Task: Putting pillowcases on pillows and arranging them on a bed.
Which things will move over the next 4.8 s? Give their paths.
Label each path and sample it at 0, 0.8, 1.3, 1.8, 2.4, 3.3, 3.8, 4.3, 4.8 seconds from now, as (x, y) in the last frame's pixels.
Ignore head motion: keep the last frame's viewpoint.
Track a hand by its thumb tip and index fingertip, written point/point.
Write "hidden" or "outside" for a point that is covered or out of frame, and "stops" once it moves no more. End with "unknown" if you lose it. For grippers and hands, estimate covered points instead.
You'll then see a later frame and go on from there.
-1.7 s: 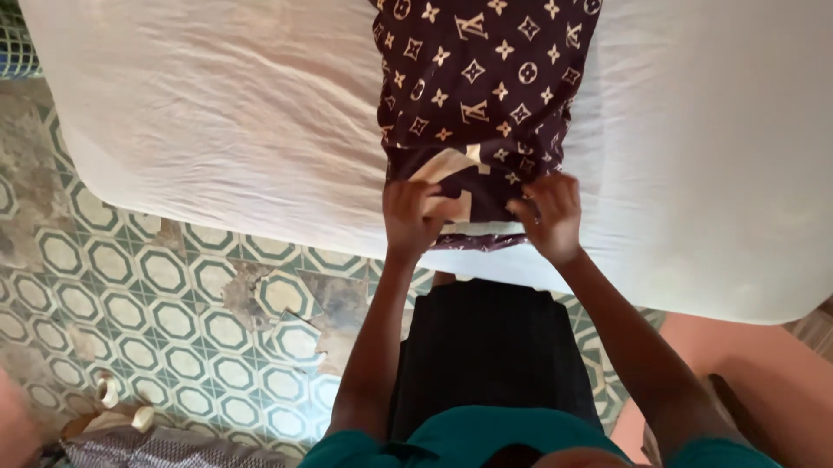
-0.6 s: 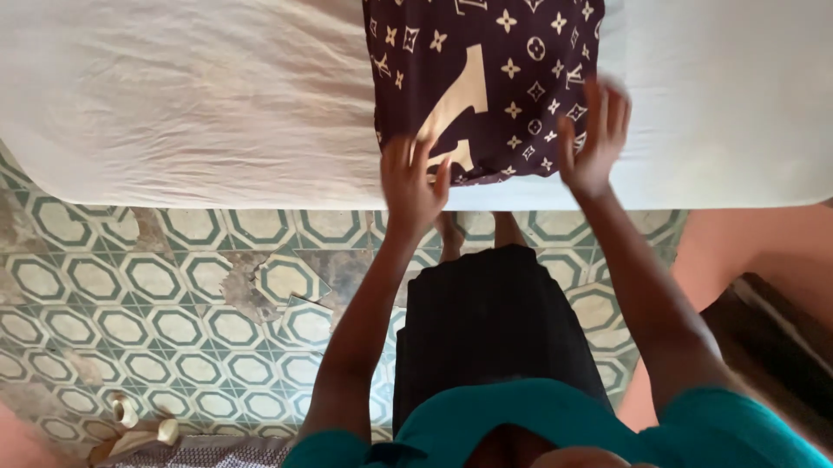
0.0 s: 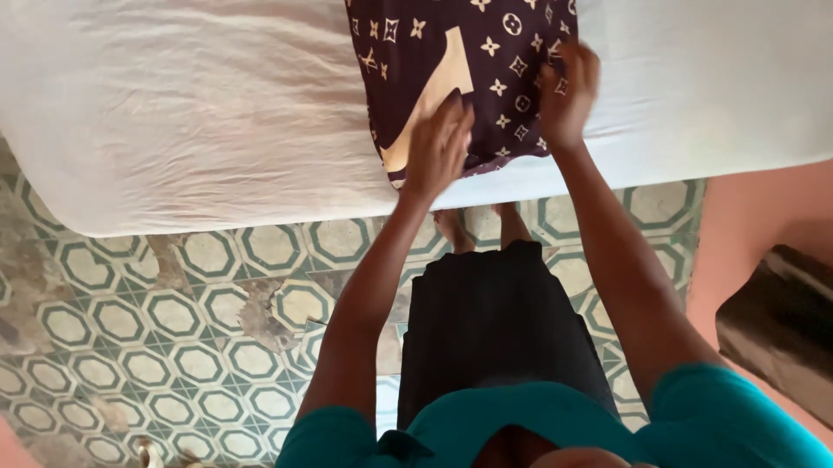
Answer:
pillow in brown monogram pillowcase: (462, 29) (465, 65) (467, 71) (470, 76) (464, 53) (459, 25) (451, 0) outside outside
left hand: (469, 140)/(474, 114) (430, 164)/(434, 154) (421, 166)/(425, 161) (391, 187)/(371, 181) (399, 217)/(388, 199) (386, 69)/(382, 78) (367, 121)/(389, 93) (373, 55)/outside outside
right hand: (548, 74)/(554, 57) (531, 150)/(527, 144) (546, 180)/(550, 183) (579, 148)/(578, 145) (572, 160)/(576, 150) (537, 52)/(546, 51) (585, 95)/(552, 68) (542, 70)/outside outside

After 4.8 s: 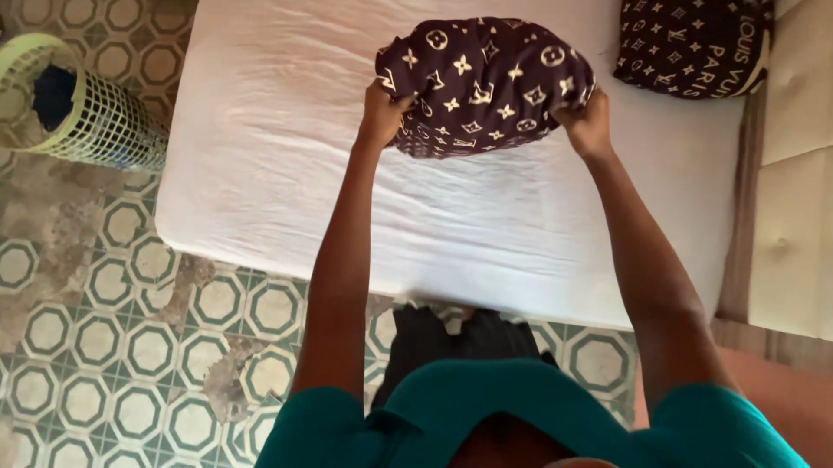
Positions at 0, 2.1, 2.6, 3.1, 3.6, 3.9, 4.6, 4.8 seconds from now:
pillow in brown monogram pillowcase: (482, 88) (475, 124) (425, 132) (407, 118) (389, 120) (390, 119) (419, 118) (452, 131)
left hand: (413, 94)/(407, 74) (396, 162)/(410, 113) (384, 179)/(404, 138) (331, 195)/(361, 163) (302, 181)/(340, 159) (329, 131)/(374, 116) (354, 102)/(391, 100) (384, 94)/(421, 97)

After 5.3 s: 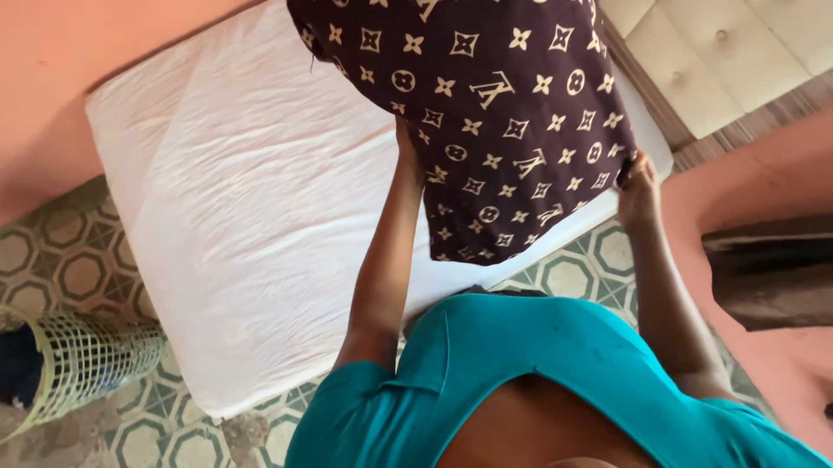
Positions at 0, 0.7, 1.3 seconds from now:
pillow in brown monogram pillowcase: (488, 97) (590, 132) (594, 119)
left hand: (399, 99)/(429, 86) (510, 126)/(532, 122) (499, 111)/(524, 99)
right hand: (645, 152)/(625, 139) (694, 224)/(683, 205) (688, 212)/(699, 198)

